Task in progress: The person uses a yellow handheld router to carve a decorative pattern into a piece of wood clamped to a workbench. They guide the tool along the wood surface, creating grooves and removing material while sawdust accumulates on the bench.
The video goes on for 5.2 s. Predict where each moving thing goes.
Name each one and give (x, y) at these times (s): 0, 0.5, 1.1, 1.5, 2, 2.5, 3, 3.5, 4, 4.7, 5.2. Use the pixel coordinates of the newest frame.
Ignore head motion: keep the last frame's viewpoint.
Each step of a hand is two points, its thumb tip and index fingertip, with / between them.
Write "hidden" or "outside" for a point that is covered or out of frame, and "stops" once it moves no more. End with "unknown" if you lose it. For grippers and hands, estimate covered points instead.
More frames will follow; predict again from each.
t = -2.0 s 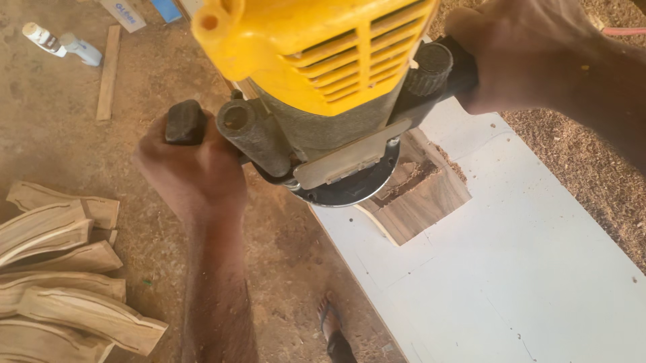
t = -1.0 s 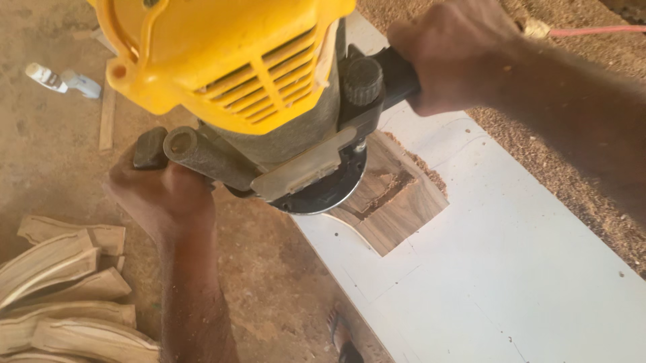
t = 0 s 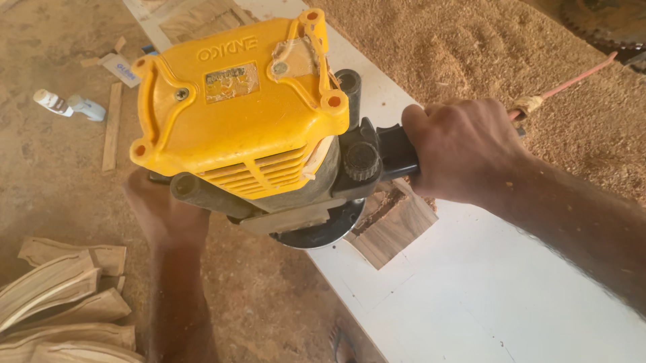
left hand: (203, 150)/(199, 152) (189, 153)/(189, 163) (157, 135)/(162, 180) (167, 162)/(156, 195) (197, 201)/(194, 218) (217, 196)/(214, 202) (214, 184)/(212, 197) (193, 156)/(188, 176) (173, 134)/(171, 151) (168, 132)/(166, 149) (177, 148)/(177, 172)
right hand: (423, 155)/(428, 138) (425, 149)/(429, 138) (423, 122)/(427, 108) (432, 94)/(439, 79) (442, 77)/(435, 56) (434, 74)/(430, 52) (430, 70)/(426, 48) (436, 76)/(440, 56) (414, 96)/(429, 79) (410, 93)/(422, 78) (424, 77)/(431, 67)

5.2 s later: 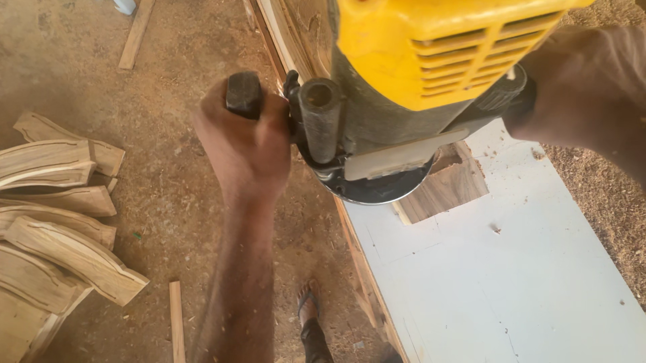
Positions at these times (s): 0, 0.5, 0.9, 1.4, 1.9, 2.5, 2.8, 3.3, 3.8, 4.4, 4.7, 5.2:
left hand: (268, 94)/(264, 118) (287, 121)/(287, 135) (292, 118)/(291, 130) (284, 108)/(279, 127) (272, 89)/(262, 113) (261, 66)/(251, 89) (255, 52)/(243, 78) (245, 47)/(230, 82) (247, 67)/(235, 96) (283, 46)/(276, 57) (272, 54)/(263, 66) (262, 79)/(256, 97)
right hand: (521, 92)/(534, 84) (528, 70)/(533, 50) (529, 67)/(531, 47) (538, 72)/(536, 49) (538, 92)/(533, 65) (524, 87)/(539, 79) (500, 89)/(523, 88) (494, 87)/(520, 86) (507, 100)/(519, 73) (532, 124)/(565, 127) (535, 111)/(556, 108) (545, 97)/(541, 77)

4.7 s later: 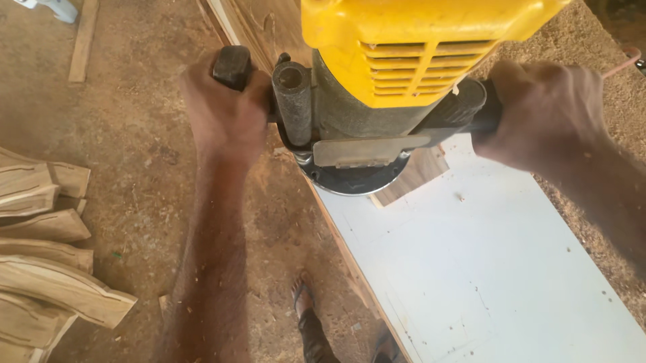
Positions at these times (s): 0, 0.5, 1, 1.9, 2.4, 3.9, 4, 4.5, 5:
left hand: (257, 75)/(250, 87) (251, 99)/(249, 118) (250, 114)/(248, 140) (278, 114)/(276, 132) (305, 100)/(303, 110) (222, 48)/(208, 97) (219, 45)/(203, 86) (228, 47)/(214, 91) (226, 56)/(213, 100)
right hand: (493, 102)/(509, 97) (499, 89)/(494, 72) (503, 89)/(503, 72) (527, 92)/(534, 58) (528, 75)/(531, 51) (477, 75)/(491, 55) (475, 73)/(491, 57) (478, 68)/(493, 56) (485, 70)/(504, 58)

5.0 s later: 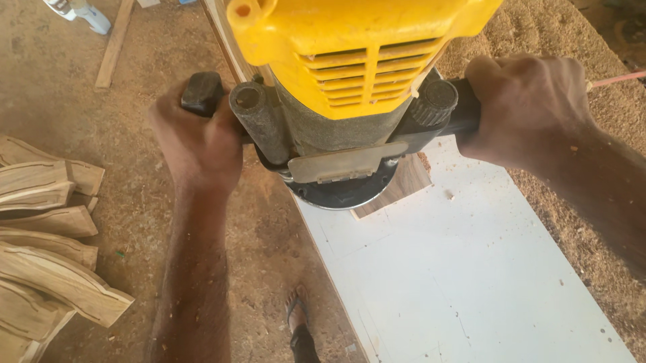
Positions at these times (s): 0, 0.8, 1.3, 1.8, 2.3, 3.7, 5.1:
left hand: (234, 85)/(222, 121) (237, 113)/(231, 130) (250, 104)/(241, 126) (275, 91)/(270, 106) (261, 84)/(249, 106) (199, 78)/(204, 93) (219, 56)/(216, 90)
right hand: (475, 105)/(491, 95) (498, 96)/(509, 94) (539, 102)/(549, 104) (548, 92)/(563, 94) (555, 90)/(568, 95) (491, 109)/(504, 97) (494, 110)/(510, 94)

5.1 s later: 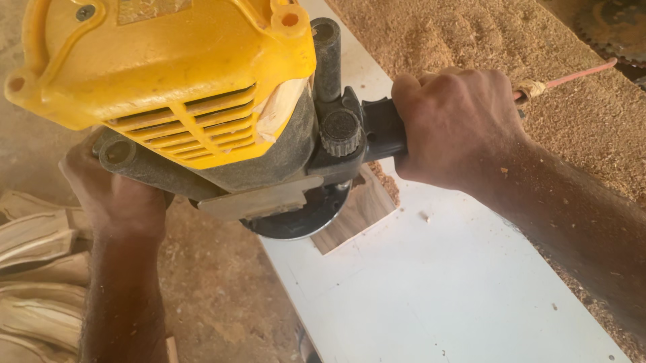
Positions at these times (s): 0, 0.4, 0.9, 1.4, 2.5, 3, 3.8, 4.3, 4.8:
left hand: (144, 117)/(157, 140) (147, 115)/(158, 130) (146, 118)/(158, 129) (134, 112)/(147, 116) (145, 129)/(139, 108) (151, 140)/(166, 149) (187, 130)/(169, 152) (212, 113)/(197, 129) (163, 87)/(156, 114)
right hand: (412, 128)/(421, 114) (415, 126)/(422, 113) (418, 125)/(427, 118) (419, 128)/(426, 119) (437, 134)/(445, 123) (443, 125)/(452, 114) (491, 105)/(509, 112) (485, 91)/(500, 89) (452, 101)/(465, 90)

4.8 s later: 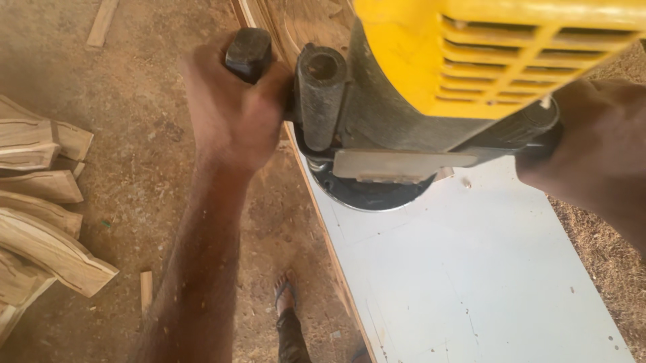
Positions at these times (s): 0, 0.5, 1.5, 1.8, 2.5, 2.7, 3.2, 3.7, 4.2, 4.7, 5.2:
left hand: (278, 62)/(264, 87) (257, 36)/(248, 52) (282, 67)/(280, 79) (288, 62)/(286, 78) outside (271, 12)/(262, 46) (279, 55)/(272, 78) outside/(261, 26) (276, 16)/(267, 62) (277, 38)/(275, 55) (257, 2)/outside
right hand: (521, 124)/(536, 117) (503, 108)/(531, 102) (517, 122)/(541, 124) (528, 114)/(558, 121) (494, 102)/(516, 93) (503, 105)/(524, 104) (522, 114)/(550, 122) (496, 113)/(515, 106) (495, 116)/(519, 117) (519, 102)/(545, 101) (502, 91)/(522, 77)

